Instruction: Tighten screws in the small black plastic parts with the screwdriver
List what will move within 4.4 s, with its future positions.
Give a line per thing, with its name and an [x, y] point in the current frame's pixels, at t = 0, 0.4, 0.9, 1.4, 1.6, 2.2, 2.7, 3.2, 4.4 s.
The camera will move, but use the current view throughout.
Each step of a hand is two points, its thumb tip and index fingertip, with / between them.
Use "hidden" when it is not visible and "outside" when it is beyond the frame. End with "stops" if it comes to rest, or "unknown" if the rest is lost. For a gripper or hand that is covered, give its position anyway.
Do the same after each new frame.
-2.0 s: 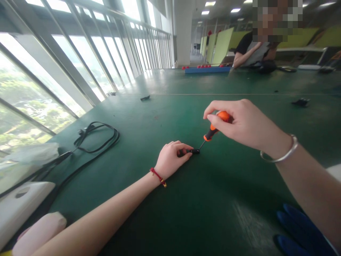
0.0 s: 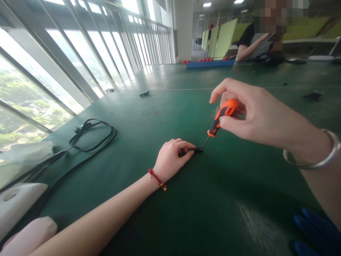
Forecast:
small black plastic part: [192, 150] [192, 150] [192, 150] [196, 158] [195, 154] stops
left hand: [192, 152]/[195, 150] [192, 152]/[195, 150] [192, 152]/[195, 150] [204, 163]/[202, 160] [198, 156]/[202, 144] [197, 156]/[199, 154] stops
right hand: [215, 117]/[215, 114] [212, 120]/[215, 116] [213, 123]/[212, 112] [215, 114]/[224, 121] [215, 117]/[222, 124] [213, 118]/[221, 123] stops

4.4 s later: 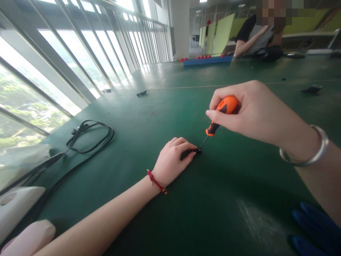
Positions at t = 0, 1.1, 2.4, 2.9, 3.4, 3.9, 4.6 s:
right hand: [208, 115]/[216, 121] [212, 110]/[218, 120] [211, 111]/[217, 120] [209, 108]/[218, 119] [210, 117]/[213, 114] [211, 117]/[216, 114] [206, 121]/[220, 121]

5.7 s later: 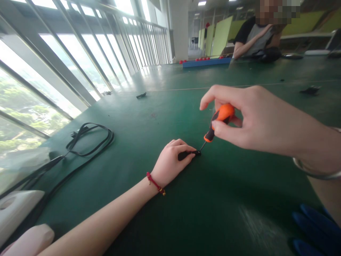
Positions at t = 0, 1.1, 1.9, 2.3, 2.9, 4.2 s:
orange and black screwdriver: [214, 128] [214, 132] [222, 149] [209, 148] [211, 150] [221, 148]
left hand: [194, 155]/[198, 153] [193, 155]/[198, 152] [196, 154]/[196, 154] [196, 153]/[196, 154] [197, 155]/[198, 153] [197, 162]/[198, 162]
right hand: [206, 124]/[207, 120] [204, 125]/[211, 122] [213, 153]/[211, 153] [204, 157]/[201, 151] [205, 159]/[202, 154] [215, 150]/[212, 152]

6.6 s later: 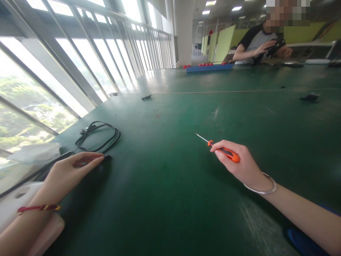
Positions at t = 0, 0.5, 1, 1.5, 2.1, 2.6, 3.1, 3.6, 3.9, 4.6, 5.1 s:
orange and black screwdriver: [221, 149] [221, 149] [221, 150] [226, 161] [239, 169] [239, 176] [242, 176] [242, 176] [241, 176] [239, 171] [215, 121]
small black plastic part: [103, 157] [103, 157] [101, 159] [172, 147] [192, 149] [193, 150] [194, 151] [194, 152] [193, 151] [193, 150] [194, 148]
left hand: [106, 160]/[102, 158] [104, 163]/[102, 163] [107, 160]/[102, 160] [177, 151]/[176, 148] [195, 151]/[201, 146] [197, 151]/[201, 149] [197, 152]/[202, 149] [198, 152]/[202, 150] [198, 151]/[202, 151] [197, 151]/[200, 151] [199, 148]/[202, 148]
right hand: [216, 152]/[212, 155] [216, 153]/[213, 155] [216, 154]/[213, 155] [216, 163]/[213, 157] [226, 166]/[229, 164] [224, 171]/[226, 172] [227, 172]/[229, 172] [226, 173]/[230, 172] [227, 175]/[230, 174] [227, 174]/[232, 165] [204, 118]/[211, 119]

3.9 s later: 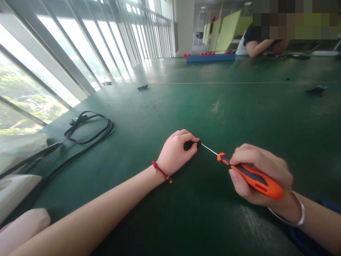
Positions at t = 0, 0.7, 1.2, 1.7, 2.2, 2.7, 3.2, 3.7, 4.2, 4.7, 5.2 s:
orange and black screwdriver: [244, 171] [242, 166] [216, 110] [215, 112] [222, 112] [241, 132] hidden hidden hidden hidden hidden
small black plastic part: [191, 144] [191, 143] [192, 141] [192, 142] [195, 144] [207, 163] [218, 231] [219, 227] [218, 230] [220, 235] [220, 232]
left hand: [196, 144]/[200, 144] [195, 144]/[199, 144] [198, 141]/[201, 141] [194, 143]/[200, 141] [198, 146]/[203, 143] [210, 167]/[216, 165] [226, 242]/[231, 234] [227, 243]/[231, 231] [231, 247]/[228, 233] [232, 249]/[230, 236] [231, 244]/[227, 237]
right hand: [228, 169]/[231, 169] [228, 168]/[234, 158] [204, 106]/[212, 108] [202, 95]/[214, 107] [218, 95]/[223, 101] [237, 119]/[238, 119] unknown

